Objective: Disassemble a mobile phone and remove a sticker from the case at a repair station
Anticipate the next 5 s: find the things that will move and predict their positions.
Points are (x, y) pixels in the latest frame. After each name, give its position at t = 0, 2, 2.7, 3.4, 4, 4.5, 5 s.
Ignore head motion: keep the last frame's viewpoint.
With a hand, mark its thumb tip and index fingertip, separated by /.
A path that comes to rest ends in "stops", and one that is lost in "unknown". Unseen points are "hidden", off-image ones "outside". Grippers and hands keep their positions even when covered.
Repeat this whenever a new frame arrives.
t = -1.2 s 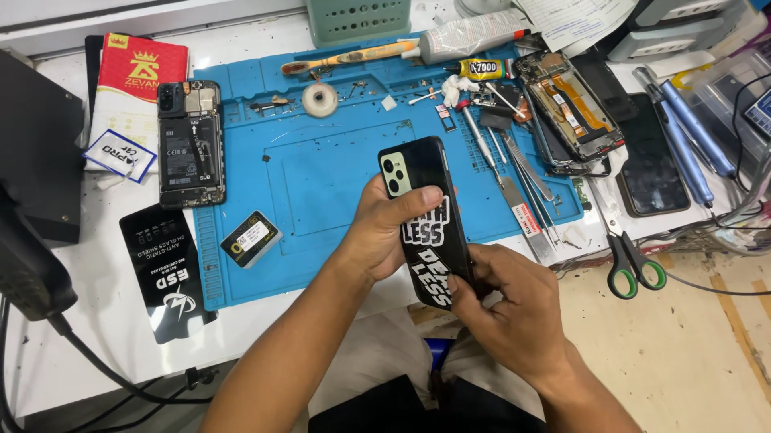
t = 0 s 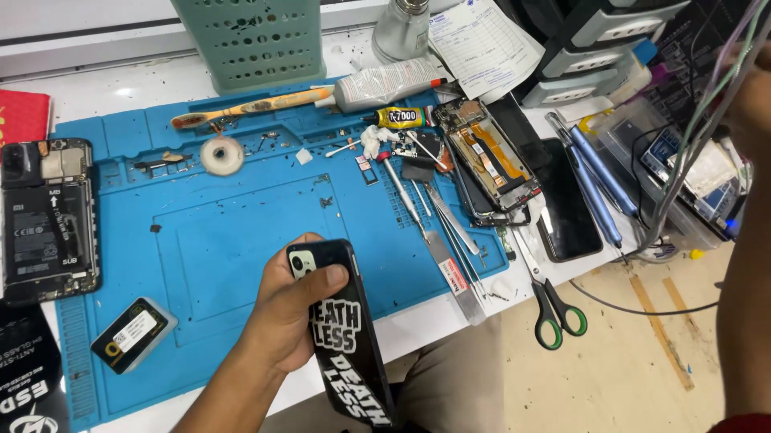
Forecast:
black phone with DEATH LESS stickers: (342, 333) (340, 328) (345, 340) (343, 344) (345, 340) (357, 345) (355, 351)
left hand: (344, 272)/(321, 268) (341, 269)/(318, 261) (358, 285)/(335, 271) (361, 293)/(343, 285) (363, 289)/(343, 286) (372, 298)/(351, 295) (372, 299)/(357, 297)
right hand: (728, 56)/(721, 53) (609, 230)/(585, 220) (408, 283)/(403, 277) (397, 277)/(398, 271) (397, 273)/(402, 265) (396, 267)/(390, 253) (386, 296)/(391, 259)

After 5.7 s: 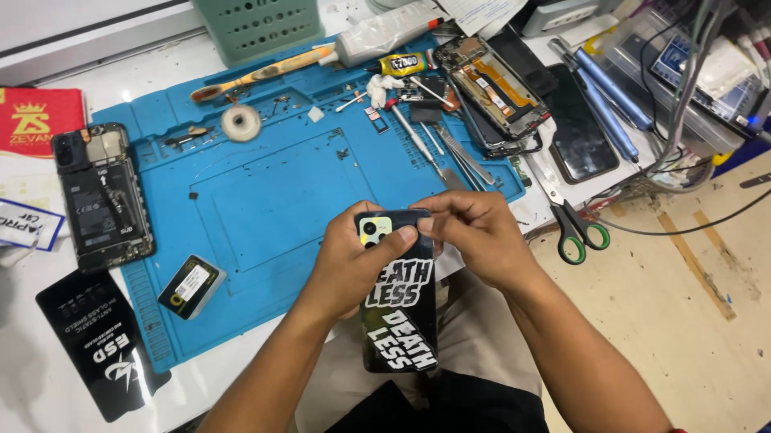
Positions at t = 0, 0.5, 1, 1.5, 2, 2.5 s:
black phone with DEATH LESS stickers: (399, 291) (396, 293) (392, 315) (386, 310) (381, 317) (404, 311)
left hand: (419, 231)/(399, 237) (415, 230)/(401, 239) (427, 240)/(414, 248) (392, 230)/(387, 236) (414, 239)/(402, 249) (435, 270)/(411, 259)
right hand: (425, 224)/(417, 208) (422, 265)/(414, 214) (429, 228)/(414, 219) (404, 271)/(399, 217) (425, 232)/(412, 219) (418, 342)/(405, 283)

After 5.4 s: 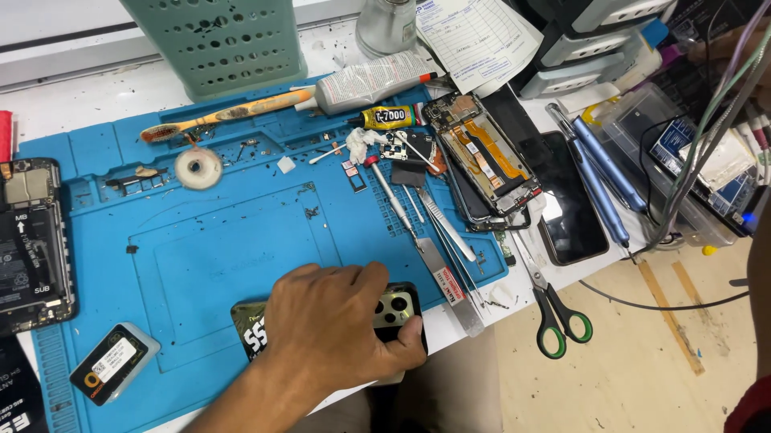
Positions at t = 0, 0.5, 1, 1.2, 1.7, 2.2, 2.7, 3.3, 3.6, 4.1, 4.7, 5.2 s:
black phone with DEATH LESS stickers: (331, 331) (327, 323) (332, 340) (332, 344) (322, 330) (315, 335) (316, 335) (323, 336) (323, 337) (326, 345) stops
left hand: (413, 320)/(369, 299) (402, 310)/(357, 292) (397, 318)/(359, 306) (387, 308)/(362, 310) (384, 299)/(364, 293) (381, 303)/(362, 296) (382, 303)/(364, 296) (388, 302)/(365, 298) (390, 300)/(365, 297) (391, 305)/(371, 302) (391, 315)/(371, 324) (391, 312)/(366, 322)

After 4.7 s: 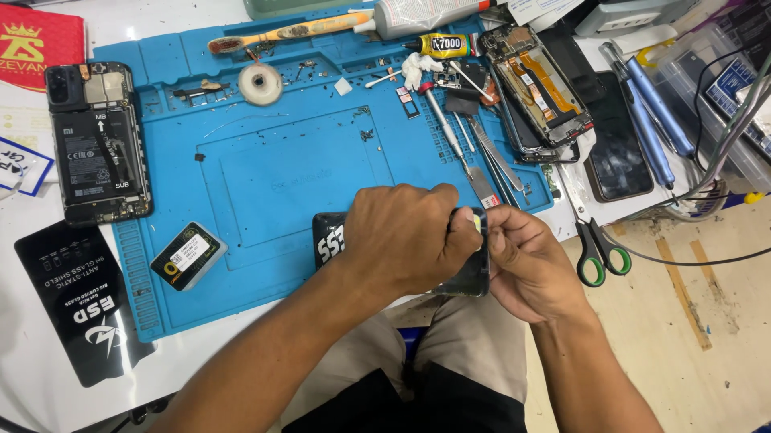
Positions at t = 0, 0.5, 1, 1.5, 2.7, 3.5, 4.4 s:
black phone with DEATH LESS stickers: (400, 253) (397, 250) (391, 262) (397, 272) (142, 174) (140, 2) (174, 2)
left hand: (467, 208)/(438, 228) (466, 208)/(433, 226) (475, 215)/(446, 219) (477, 233)/(457, 250) (223, 186)/(127, 109) (166, 49)/outside (201, 49)/outside
right hand: (492, 238)/(480, 231) (478, 267)/(482, 229) (490, 271)/(495, 228) (503, 247)/(493, 237) (511, 319)/(486, 280) (542, 321)/(519, 288) (528, 120)/(555, 77)

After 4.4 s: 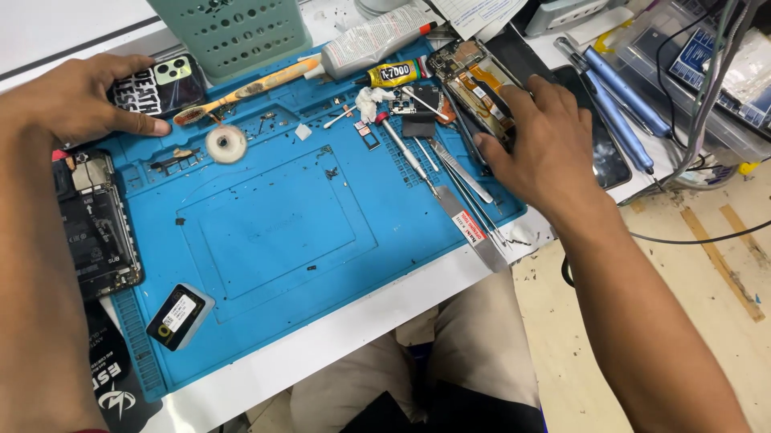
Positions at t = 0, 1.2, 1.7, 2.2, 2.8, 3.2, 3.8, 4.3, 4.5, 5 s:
black phone with DEATH LESS stickers: (130, 100) hidden hidden (95, 134) stops
opened phone with orange flex cables: (487, 97) (498, 105) (412, 180) (349, 222) (384, 251) (385, 250) (384, 250) (387, 254) (383, 257) (372, 250)
left hand: (167, 129)/(146, 52) (231, 119)/(183, 128) (410, 224)/(410, 163) (278, 179)/(382, 173) (340, 193)/(418, 190) (344, 192)/(422, 187) (343, 194)/(421, 190) (346, 198)/(423, 189) (346, 200)/(421, 194) (323, 189)/(411, 198)
right hand: (485, 139)/(506, 92) (509, 151)/(522, 105) (435, 244)/(452, 188) (403, 256)/(418, 216) (388, 228)/(392, 198) (393, 229)/(390, 202) (394, 231)/(388, 204) (393, 223)/(394, 187) (391, 225)/(393, 182) (381, 288)/(375, 225)

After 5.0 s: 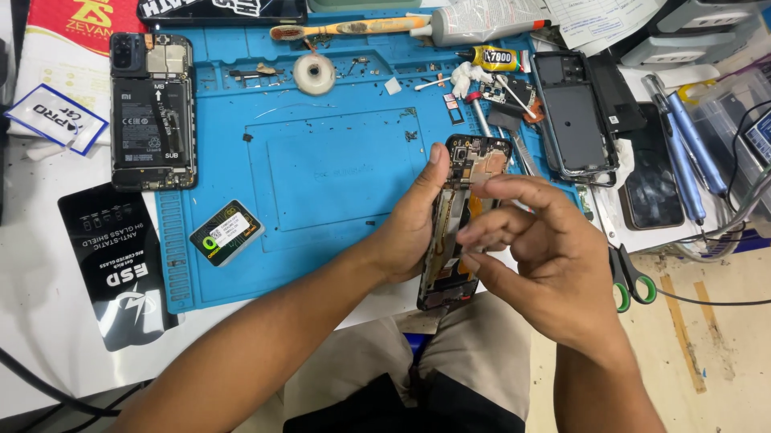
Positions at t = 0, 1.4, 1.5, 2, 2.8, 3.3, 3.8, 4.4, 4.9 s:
opened phone with orange flex cables: (463, 221) (464, 230) (462, 231) (461, 210) (479, 183) (480, 184) (482, 182) (481, 182) (471, 183)
left hand: (439, 146)/(521, 179) (448, 155)/(507, 193) (443, 153)/(500, 194) (444, 146)/(475, 166) (497, 239)/(490, 163) (498, 240)/(496, 163) (493, 255)/(491, 159) (489, 251)/(501, 165) (478, 245)/(490, 179)
right hand: (467, 260)/(489, 194) (467, 308)/(466, 275) (454, 311)/(455, 281) (468, 299)/(478, 266) (497, 270)/(488, 234) (500, 269)/(489, 232) (506, 267)/(497, 247) (504, 264)/(493, 246) (479, 267)/(479, 245)

